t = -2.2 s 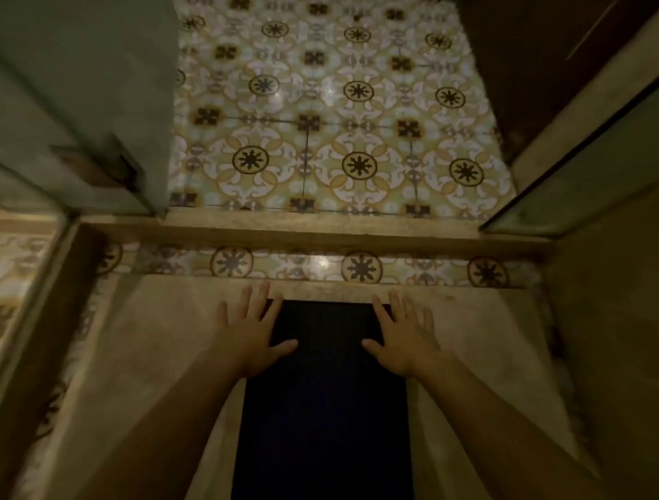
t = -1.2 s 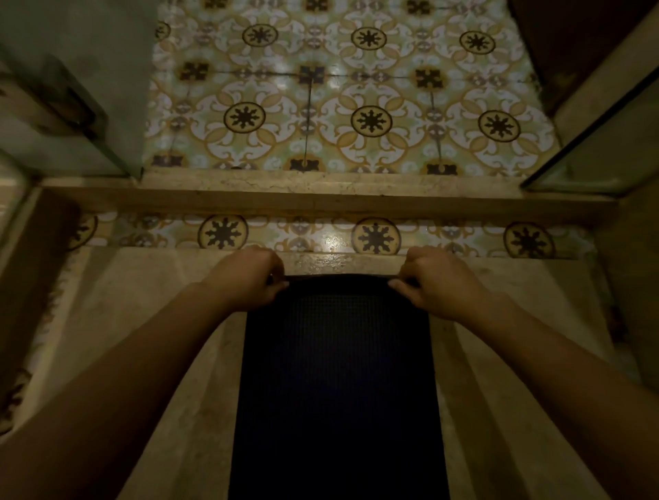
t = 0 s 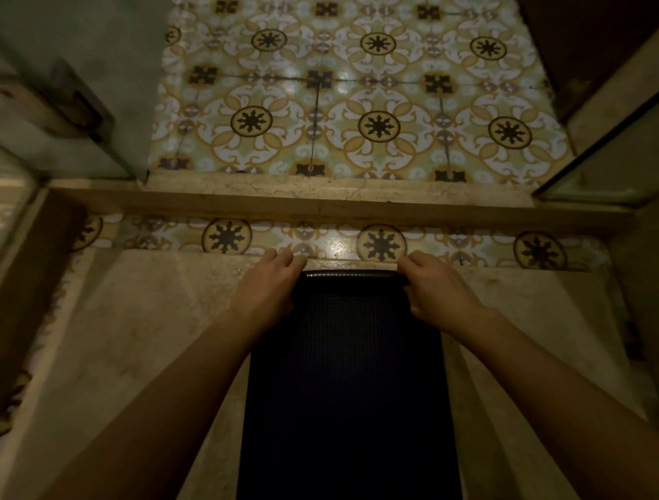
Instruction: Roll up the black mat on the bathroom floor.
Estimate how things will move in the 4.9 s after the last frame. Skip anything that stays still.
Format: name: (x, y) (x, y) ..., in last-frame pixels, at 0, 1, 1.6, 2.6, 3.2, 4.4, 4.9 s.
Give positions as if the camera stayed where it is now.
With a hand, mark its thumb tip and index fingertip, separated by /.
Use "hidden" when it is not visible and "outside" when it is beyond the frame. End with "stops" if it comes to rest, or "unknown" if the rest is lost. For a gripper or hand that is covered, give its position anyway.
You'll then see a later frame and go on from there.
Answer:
black rubber mat: (348, 387) (349, 412) (350, 427) (350, 440) (350, 447) (351, 456) (350, 465)
left hand: (289, 289)/(299, 266) (288, 303)/(296, 284) (292, 312)/(301, 294) (284, 323)/(297, 310) (280, 327)/(290, 324) (285, 353)/(298, 334) (287, 361)/(295, 346)
right hand: (411, 292)/(405, 277) (417, 303)/(411, 290) (418, 320)/(406, 305) (416, 323)/(405, 306) (421, 329)/(410, 309) (427, 365)/(411, 342) (430, 369)/(407, 348)

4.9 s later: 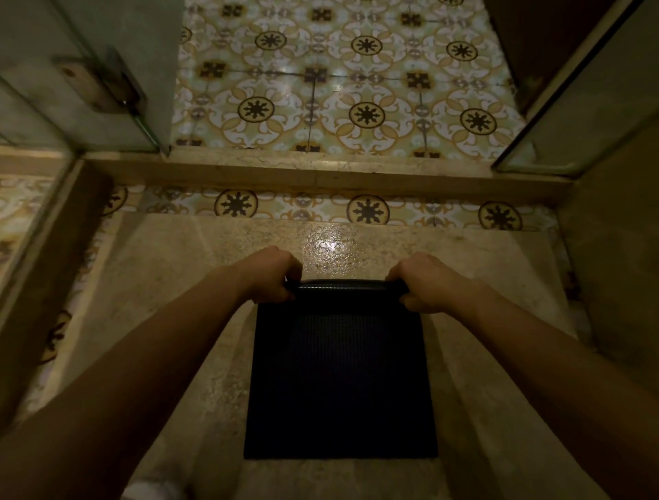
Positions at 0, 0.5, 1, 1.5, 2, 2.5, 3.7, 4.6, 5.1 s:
black rubber mat: (341, 367) (341, 370) (340, 372) (343, 329) (343, 333) (344, 338) (344, 347) (347, 304) (348, 308)
left hand: (290, 291)/(297, 282) (286, 299)/(293, 287) (287, 307)/(300, 285) (290, 274)/(295, 265) (291, 281)/(303, 265) (282, 283)/(297, 279) (281, 317)/(299, 294) (289, 281)/(295, 268) (284, 292)/(290, 277)
right hand: (405, 297)/(388, 284) (404, 298)/(388, 285) (402, 312)/(389, 290) (405, 287)/(398, 272) (408, 287)/(398, 271) (408, 292)/(401, 285) (403, 325)/(391, 295) (403, 278)/(397, 265) (408, 287)/(399, 270)

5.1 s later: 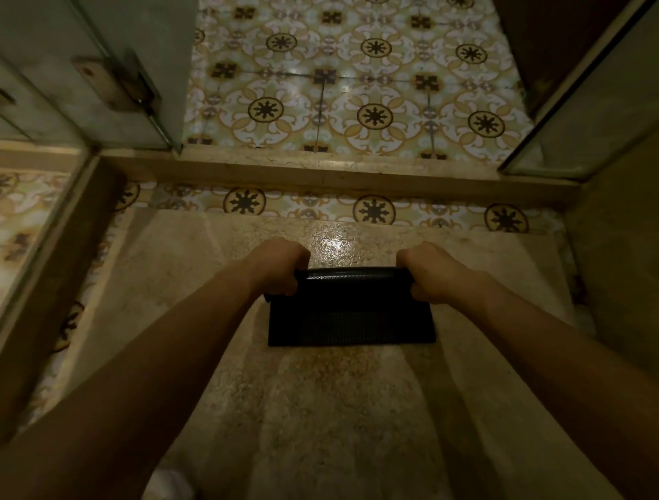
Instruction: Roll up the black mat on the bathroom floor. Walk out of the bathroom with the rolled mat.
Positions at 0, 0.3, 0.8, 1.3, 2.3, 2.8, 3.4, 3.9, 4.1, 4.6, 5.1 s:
black rubber mat: (352, 305) (351, 308) (351, 317) (351, 322) (345, 305) hidden hidden hidden hidden hidden hidden
left hand: (290, 288)/(296, 274) (290, 300)/(305, 278) (291, 312)/(302, 298) (290, 326)/(303, 296) (270, 316)/(288, 268) unknown
right hand: (412, 286)/(403, 270) (413, 296)/(406, 275) (412, 318)/(395, 291) (411, 340)/(399, 295) (426, 336)/(410, 289) unknown

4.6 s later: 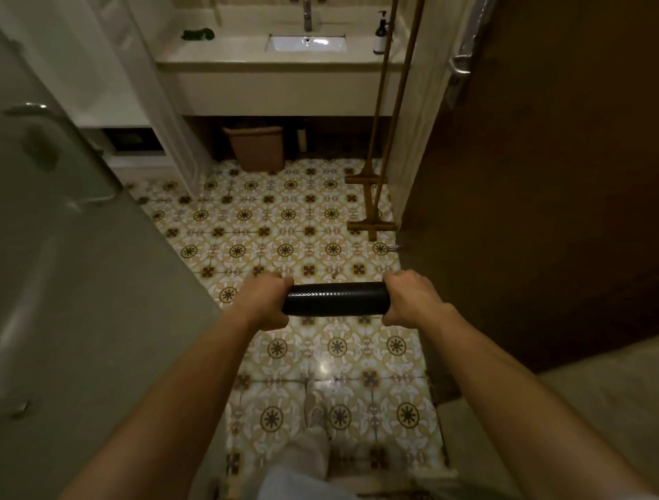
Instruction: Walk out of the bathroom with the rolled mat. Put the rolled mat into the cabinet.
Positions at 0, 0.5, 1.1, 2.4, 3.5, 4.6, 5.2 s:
black rubber mat: (337, 299) (313, 205) (294, 148) (128, 108) (30, 65) (60, 22) (100, 50)
left hand: (283, 316)/(291, 294) (271, 219)/(275, 205) (268, 167)/(266, 157) (107, 126)/(104, 119) (1, 71)/(2, 68) (29, 25)/(36, 30) (76, 45)/(81, 52)
right hand: (383, 321)/(384, 288) (349, 220)/(350, 197) (327, 150)/(321, 135) (157, 104)/(151, 98) (59, 68)/(58, 61) (75, 12)/(89, 22) (120, 48)/(126, 53)

